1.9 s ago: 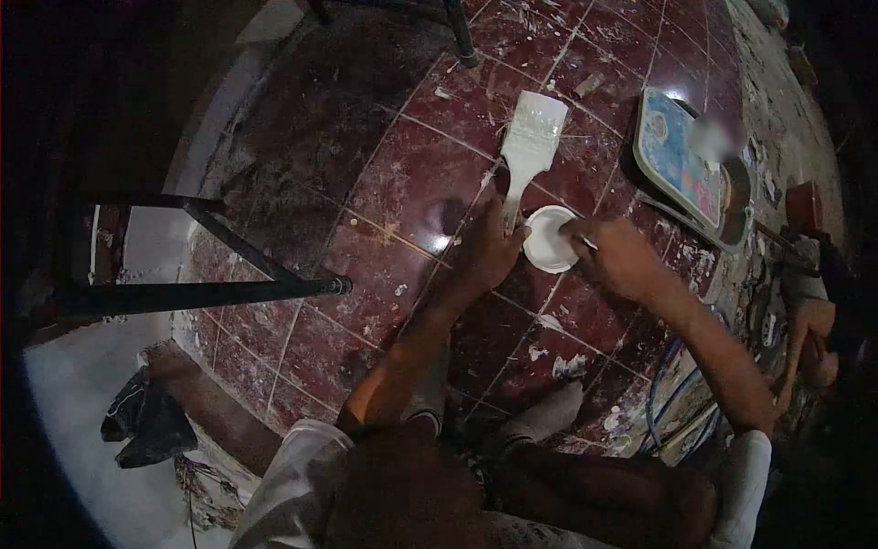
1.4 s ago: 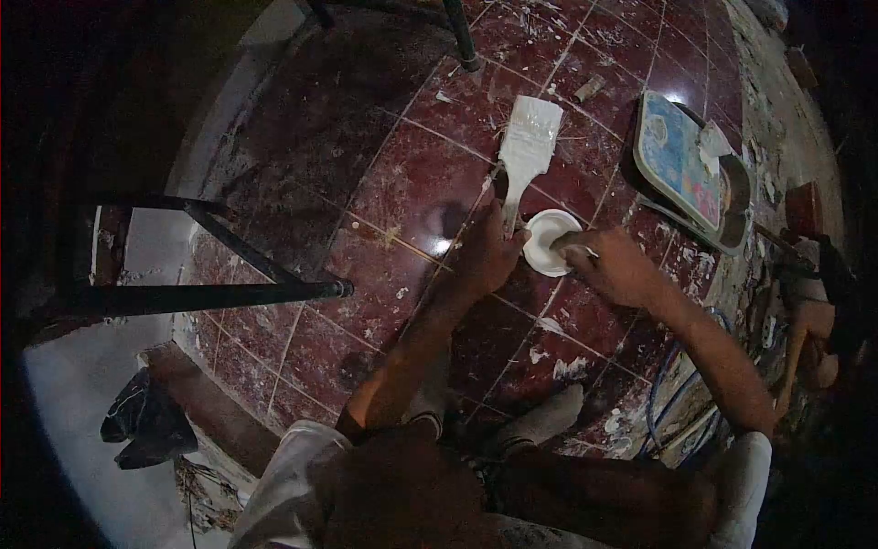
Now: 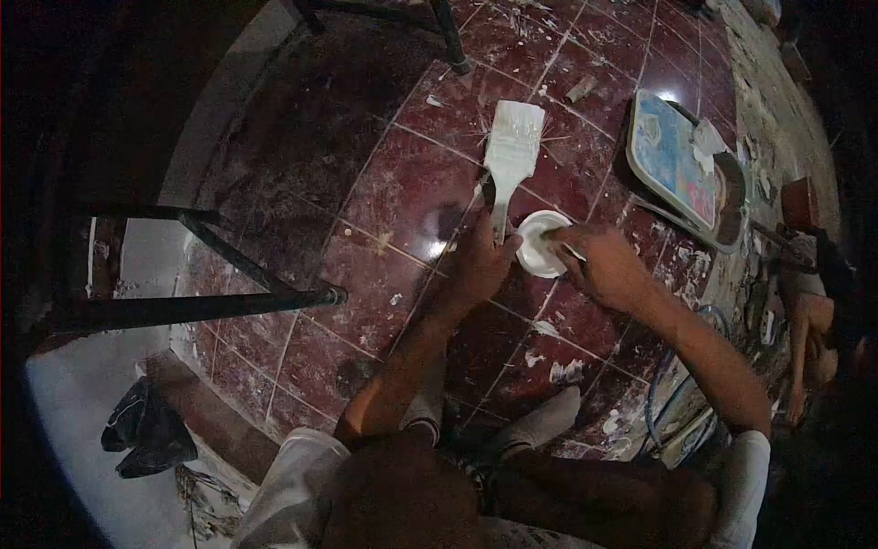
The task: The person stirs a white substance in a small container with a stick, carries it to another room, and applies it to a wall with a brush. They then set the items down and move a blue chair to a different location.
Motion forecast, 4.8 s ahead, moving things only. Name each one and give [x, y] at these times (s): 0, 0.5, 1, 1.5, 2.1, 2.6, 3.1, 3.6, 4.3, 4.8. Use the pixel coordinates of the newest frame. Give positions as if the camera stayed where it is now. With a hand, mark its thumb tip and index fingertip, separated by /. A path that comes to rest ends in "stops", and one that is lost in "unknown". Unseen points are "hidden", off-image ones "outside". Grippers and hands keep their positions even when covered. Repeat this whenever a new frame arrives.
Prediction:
wide white paintbrush: [509, 161] [508, 163] [503, 164] [501, 162] [503, 163] [494, 164] stops

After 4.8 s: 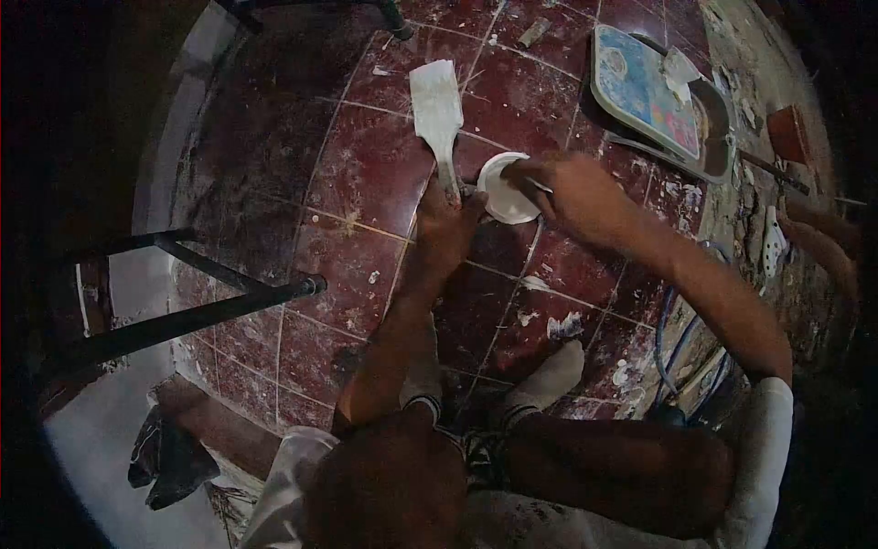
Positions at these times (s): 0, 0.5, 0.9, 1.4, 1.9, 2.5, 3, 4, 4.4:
wide white paintbrush: [439, 122] [441, 127] [444, 125] [449, 123] [449, 124] [451, 124] [455, 127] [461, 123] [448, 130]
left hand: [488, 194]/[450, 175] [488, 195]/[449, 177] [487, 198]/[464, 192] [490, 195]/[457, 185] [489, 196]/[465, 192] [490, 199]/[464, 186] [485, 197]/[464, 181] [501, 203]/[451, 163] [483, 213]/[456, 188]
right hand: [526, 194]/[521, 177] [537, 191]/[527, 177] [529, 200]/[519, 188] [539, 203]/[526, 186] [533, 198]/[530, 190] [543, 189]/[541, 180] [525, 203]/[519, 186] [525, 202]/[529, 193] [534, 205]/[529, 191]

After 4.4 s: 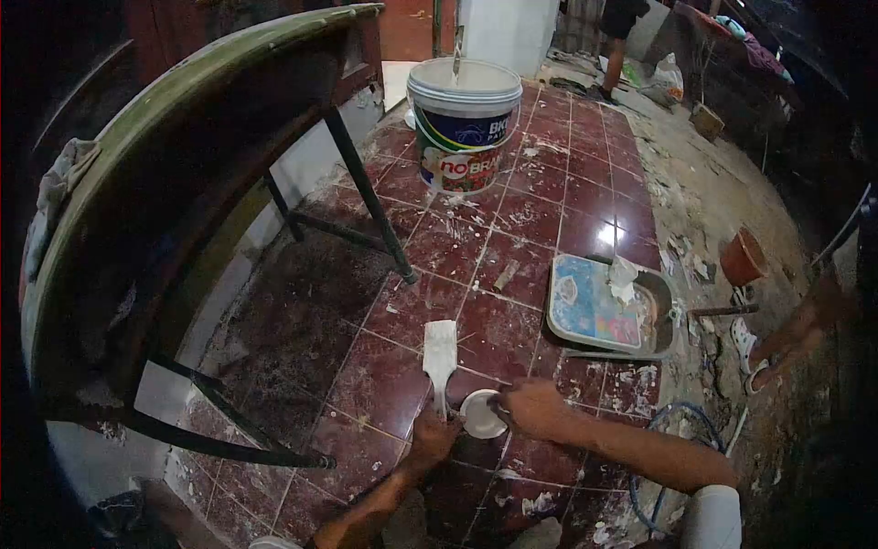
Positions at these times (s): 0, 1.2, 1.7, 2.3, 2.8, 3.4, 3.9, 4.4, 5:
wide white paintbrush: [439, 364] [432, 370] [432, 371] [430, 370] [436, 371] [428, 374] [429, 376] stops
flat white stirring stick: [499, 408] [496, 412] [497, 420] [502, 427] [499, 428] [494, 429] [496, 420] [499, 414] [504, 419]
right hand: [497, 416]/[495, 406] [494, 418]/[489, 407] [488, 422]/[486, 415] [500, 433]/[487, 422] [492, 432]/[482, 418] [494, 440]/[480, 421] [499, 431]/[487, 415] [502, 423]/[492, 412] [501, 415]/[490, 405]

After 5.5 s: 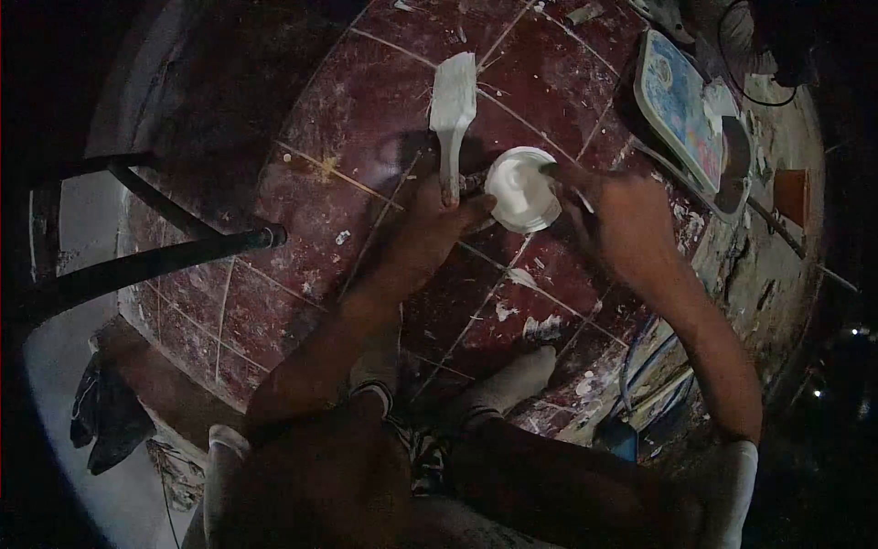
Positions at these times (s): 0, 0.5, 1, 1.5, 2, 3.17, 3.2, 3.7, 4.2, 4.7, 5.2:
flat white stirring stick: [576, 195] [578, 197] [579, 196] [574, 219] [571, 215] [599, 197] [601, 196] [605, 194] [583, 195] [611, 186] [590, 216]
right hand: [570, 200]/[560, 177] [565, 201]/[558, 181] [561, 196]/[555, 182] [562, 227]/[550, 196] [570, 222]/[561, 195] [636, 197]/[621, 192] [638, 197]/[623, 193] [643, 198]/[629, 191] [607, 191]/[593, 189] [660, 176]/[639, 185] [582, 215]/[567, 190]

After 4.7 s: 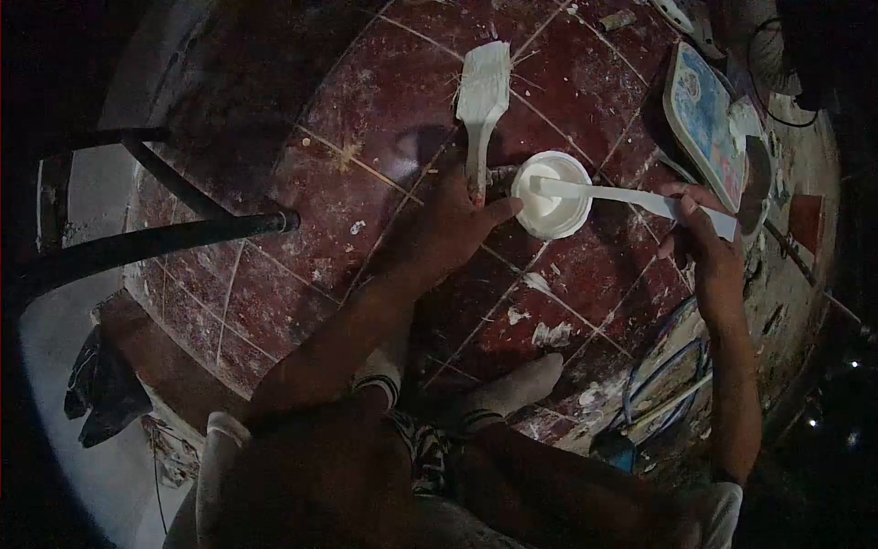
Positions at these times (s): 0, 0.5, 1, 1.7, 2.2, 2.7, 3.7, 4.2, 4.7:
flat white stirring stick: [638, 198] [616, 226] [589, 227] [601, 205] [600, 200] [604, 201] [610, 216] stops
right hand: [689, 193]/[665, 199] [608, 225]/[594, 197] [583, 222]/[563, 195] [585, 209]/[579, 197] [585, 204]/[580, 188] [582, 209]/[579, 190] [590, 222]/[589, 202] stops

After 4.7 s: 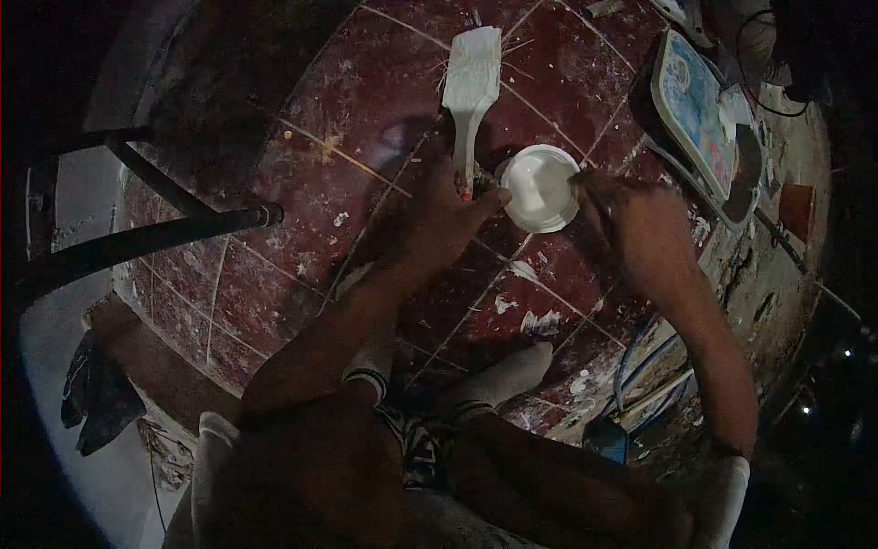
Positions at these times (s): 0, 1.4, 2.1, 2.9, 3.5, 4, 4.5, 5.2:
flat white stirring stick: [593, 203] [590, 220] [588, 222] [595, 200] [589, 199] [585, 216] [574, 211] [555, 214]
left hand: [506, 197]/[460, 171] [518, 203]/[468, 184] [512, 201]/[473, 191] [515, 207]/[471, 178] [511, 201]/[473, 187] [510, 204]/[472, 174] [513, 204]/[469, 186] [514, 202]/[471, 179]
right hand: [581, 205]/[577, 186] [588, 213]/[582, 201] [585, 217]/[574, 203] [587, 202]/[577, 186] [585, 203]/[584, 194] [581, 209]/[570, 196] [589, 249]/[580, 210] [591, 227]/[588, 200]

